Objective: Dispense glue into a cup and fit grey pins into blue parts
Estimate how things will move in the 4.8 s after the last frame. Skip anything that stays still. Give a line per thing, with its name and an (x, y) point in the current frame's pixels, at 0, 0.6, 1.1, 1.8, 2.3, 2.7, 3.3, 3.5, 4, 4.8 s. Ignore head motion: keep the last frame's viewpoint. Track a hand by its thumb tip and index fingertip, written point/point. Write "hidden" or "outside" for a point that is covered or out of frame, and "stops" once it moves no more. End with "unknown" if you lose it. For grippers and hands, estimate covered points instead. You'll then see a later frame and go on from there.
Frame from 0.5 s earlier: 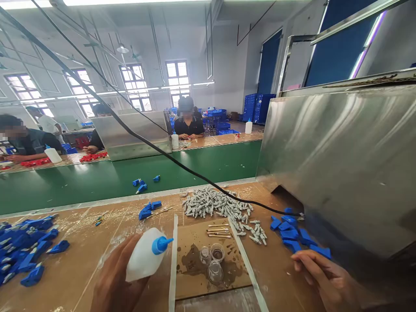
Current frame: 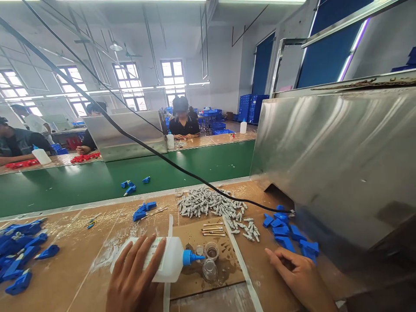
left hand: (148, 265)/(163, 243) (155, 261)/(172, 240) stops

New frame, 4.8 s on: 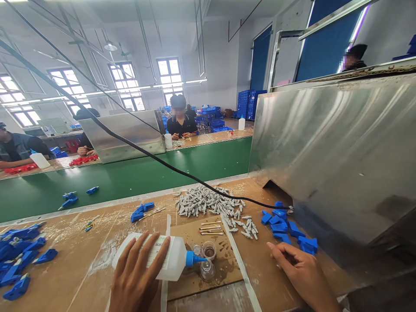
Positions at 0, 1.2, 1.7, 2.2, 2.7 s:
white glue bottle with blue nozzle: (159, 257) (158, 257) (159, 257) (158, 257) (122, 238)
left hand: (150, 264)/(169, 241) (149, 265)/(168, 241) (148, 263)/(167, 240) (147, 262)/(164, 240) (139, 235)/(122, 227)

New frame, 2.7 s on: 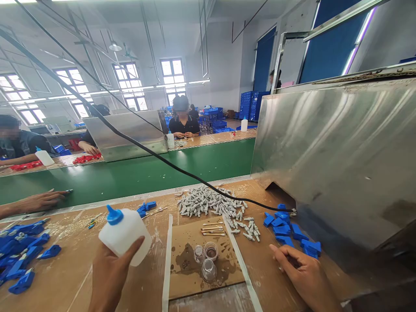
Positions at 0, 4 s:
left hand: (142, 234)/(125, 225) (181, 302)/outside
right hand: (271, 249)/(279, 266) (249, 243)/(249, 232)

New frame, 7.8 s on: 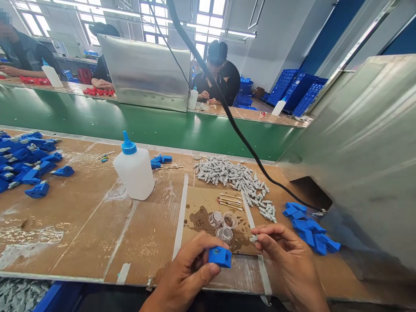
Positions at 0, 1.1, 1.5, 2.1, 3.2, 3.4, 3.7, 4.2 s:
blue plastic part: (219, 257) (217, 259) (208, 249) stops
small grey pin: (254, 238) (246, 235) (246, 235) (233, 231) (231, 232) (232, 233) (230, 247) (228, 246)
left hand: (218, 262)/(226, 252) (227, 273)/(228, 245) (210, 261)/(215, 247) (209, 254)/(216, 248) stops
right hand: (257, 234)/(260, 235) (251, 237)/(248, 231) (252, 238)/(248, 232) (239, 233)/(236, 230) (237, 233)/(235, 231) (239, 234)/(237, 230) (238, 248)/(234, 242) (235, 248)/(232, 243)

